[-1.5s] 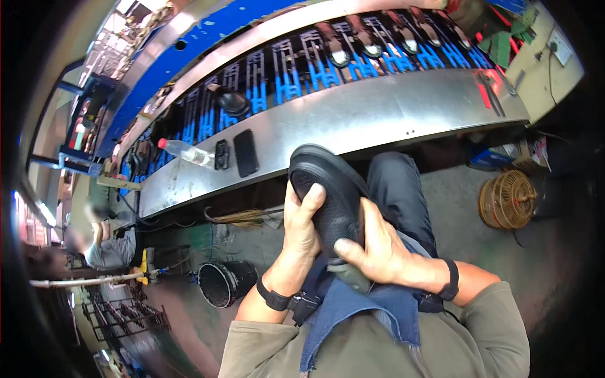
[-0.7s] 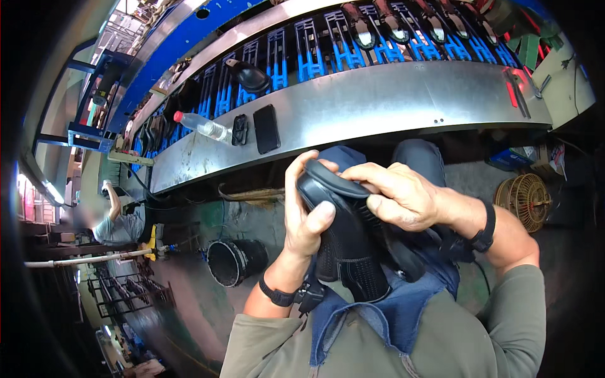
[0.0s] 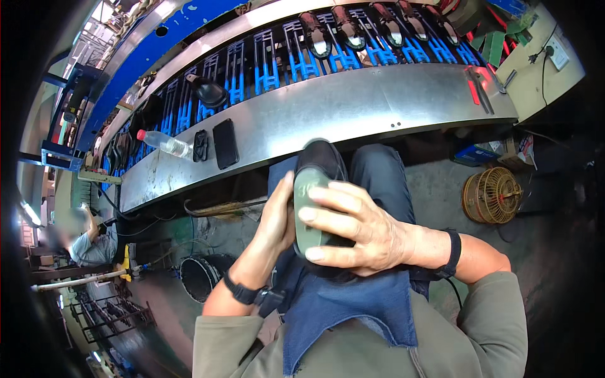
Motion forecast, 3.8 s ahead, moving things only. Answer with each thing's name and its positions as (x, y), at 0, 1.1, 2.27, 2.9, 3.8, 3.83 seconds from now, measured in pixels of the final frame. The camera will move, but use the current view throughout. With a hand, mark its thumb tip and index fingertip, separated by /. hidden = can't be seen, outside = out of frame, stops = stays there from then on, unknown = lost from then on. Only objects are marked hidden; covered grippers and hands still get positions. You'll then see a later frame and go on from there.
black shoe with sole on green last: (321, 208) (329, 163) (316, 226) (295, 213) (243, 79) (244, 77)
black shoe upper on green last: (316, 36) (316, 36) (316, 36) (316, 36) (294, 40) (297, 38)
left hand: (288, 175)/(312, 177) (330, 228)/(330, 208) (284, 192)/(288, 123) (260, 196)/(302, 184) (252, 77)/(227, 75) (253, 78)/(225, 76)
right hand: (334, 251)/(308, 240) (353, 224)/(355, 204) (370, 125)/(333, 95) (372, 239)/(364, 204) (300, 65)/(308, 42) (301, 63)/(310, 40)

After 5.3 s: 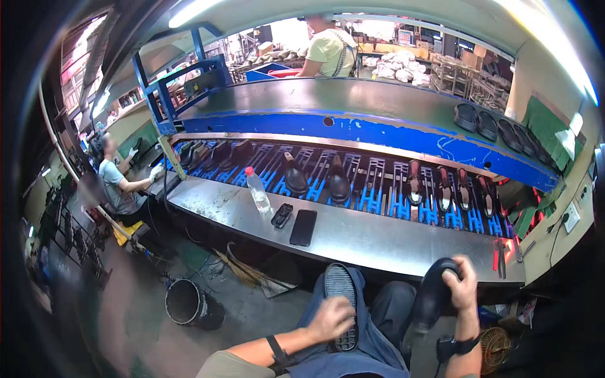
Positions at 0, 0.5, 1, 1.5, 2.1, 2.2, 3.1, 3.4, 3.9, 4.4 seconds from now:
black shoe upper on green last: (433, 298) (404, 327) (391, 321) (400, 327) (398, 330) (398, 330) (410, 328) (414, 326) (438, 320) (431, 323)
black rubber sole: (340, 298) (338, 304) (366, 297) (373, 306) (387, 307) (388, 308) (387, 322) (391, 320) (416, 309) (420, 303)
left hand: (350, 318)/(347, 307) (327, 264)/(352, 263) (347, 266)/(381, 276) (369, 286)/(384, 287) (382, 298)/(400, 298) (383, 298)/(399, 300) (396, 317)/(402, 300) (399, 341)/(410, 298) (420, 338)/(428, 289) (409, 318)/(426, 286)
right hand: (441, 277)/(446, 264) (422, 335)/(402, 333) (412, 329)/(376, 321) (414, 333)/(380, 325) (411, 337)/(378, 328) (411, 337)/(379, 329) (412, 338)/(379, 333) (415, 332)/(382, 331) (436, 318)/(405, 309) (437, 321)/(404, 316)

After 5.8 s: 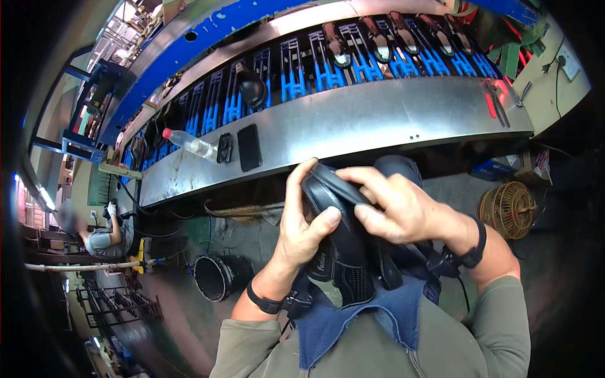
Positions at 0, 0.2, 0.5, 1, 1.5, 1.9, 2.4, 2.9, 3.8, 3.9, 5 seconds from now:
black shoe upper on green last: (336, 241) (338, 249) (336, 247) (337, 217) (351, 173) (355, 173) (353, 149) (361, 197) (400, 192) (402, 190) (249, 82)
black rubber sole: (367, 222) (360, 226) (352, 225) (343, 274) (359, 215) (369, 213) (360, 172) (357, 201) hidden hidden hidden
black shoe upper on green last: (337, 45) (337, 45) (337, 45) (337, 45) (337, 45) (337, 45) (337, 45) (337, 45) (337, 45) (337, 45) (357, 83)
left hand: (339, 213)/(312, 159) (338, 207)/(317, 164) (326, 200)/(324, 172) (318, 188)/(336, 193) (359, 207)/(360, 196) (361, 246)/(366, 231) (353, 180)/(348, 169) (344, 198)/(343, 175) (351, 250)/(345, 221) (359, 247)/(354, 214) (311, 77)/(307, 61)
right hand: (359, 212)/(345, 173) (351, 227)/(344, 178) (358, 259)/(358, 212) (350, 240)/(330, 198) (371, 197)/(371, 191) (390, 242)/(385, 223) (365, 176)/(371, 155) (363, 200)/(353, 177) (430, 221)/(427, 185) (439, 207)/(431, 184) (389, 113)/(388, 93)

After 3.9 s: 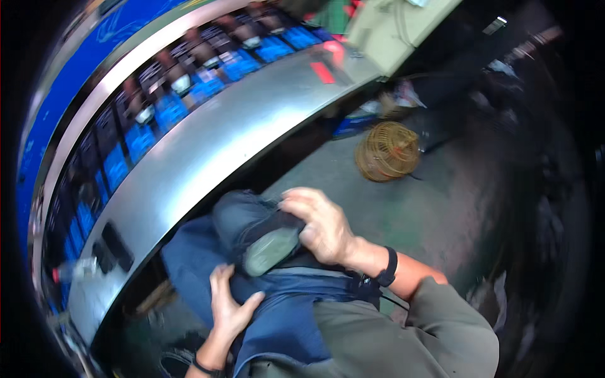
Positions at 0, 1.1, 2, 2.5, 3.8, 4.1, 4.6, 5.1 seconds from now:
black shoe upper on green last: (257, 234) (86, 179) stops
black shoe upper on green last: (138, 101) (177, 135) (204, 165) (285, 283) (237, 353) (238, 355) (250, 351) (256, 335)
black rubber sole: hidden outside (196, 285) (219, 278) (214, 313) (216, 318) (231, 311) (223, 300)
left hand: (260, 291)/(236, 264) (132, 146)/(124, 129) (267, 300)/(257, 303) (175, 258)/(172, 242) (175, 334)/(208, 295) (185, 348)/(212, 301) (249, 360)/(216, 322) (262, 329)/(191, 308)
right hand: (305, 229)/(286, 205) (219, 143)/(213, 120) (229, 153)/(220, 117) (302, 219)/(267, 224) (274, 303)/(256, 310) (273, 307)/(259, 312) (280, 305)/(265, 310) (281, 289)/(263, 301)

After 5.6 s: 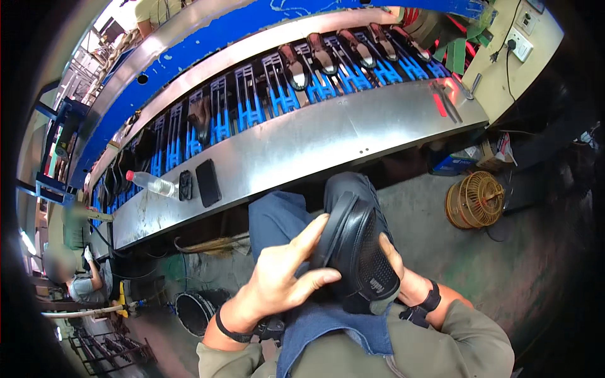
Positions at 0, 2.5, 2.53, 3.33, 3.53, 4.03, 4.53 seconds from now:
black shoe upper on green last: (367, 257) (293, 187) (293, 187) (303, 177) (304, 175) (284, 222) (287, 247)
black rubber sole: (331, 236) (309, 234) (311, 236) (309, 201) (308, 202) (291, 253) (278, 206)
left hand: (335, 276)/(321, 212) (290, 194)/(295, 192) (296, 216)/(296, 212) (303, 202)/(298, 196) (300, 195)/(296, 188) (259, 249)/(273, 191) (254, 224)/(273, 209)
right hand: (380, 231)/(338, 234) (306, 192)/(304, 195) (310, 211)/(310, 210) (311, 204)/(317, 184) (310, 195)/(318, 173) (323, 220)/(282, 202) (307, 256)/(303, 221)

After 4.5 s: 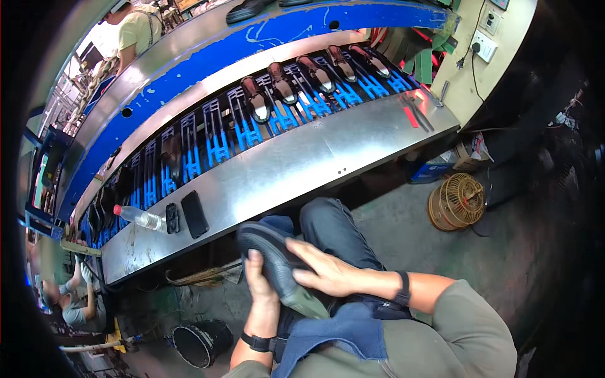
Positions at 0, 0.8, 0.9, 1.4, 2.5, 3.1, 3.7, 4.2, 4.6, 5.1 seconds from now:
black shoe upper on green last: (282, 269) (242, 161) (215, 158) (193, 148) stops
black shoe upper on green last: (255, 99) (255, 99) (255, 99) (306, 136) (359, 221) (347, 260) (318, 291) (313, 281) (316, 281) (331, 276)
black rubber sole: (248, 9) (248, 9) (248, 9) (248, 9) (270, 263) (255, 277) (278, 268) (289, 266) (292, 271) (309, 270)
left hand: (248, 250)/(264, 235) (240, 154)/(230, 155) (214, 138)/(201, 142) (239, 149)/(232, 133) (287, 269)/(277, 265) (201, 254)/(235, 229) (242, 266)/(289, 241) (263, 268)/(303, 241) (268, 276)/(307, 248) (328, 293)/(307, 248)
right hand: (302, 276)/(295, 243) (281, 130)/(287, 118) (262, 124)/(272, 103) (334, 162)/(331, 138) (353, 184)/(349, 167) (377, 254)/(345, 265) (348, 274)/(311, 271) unknown

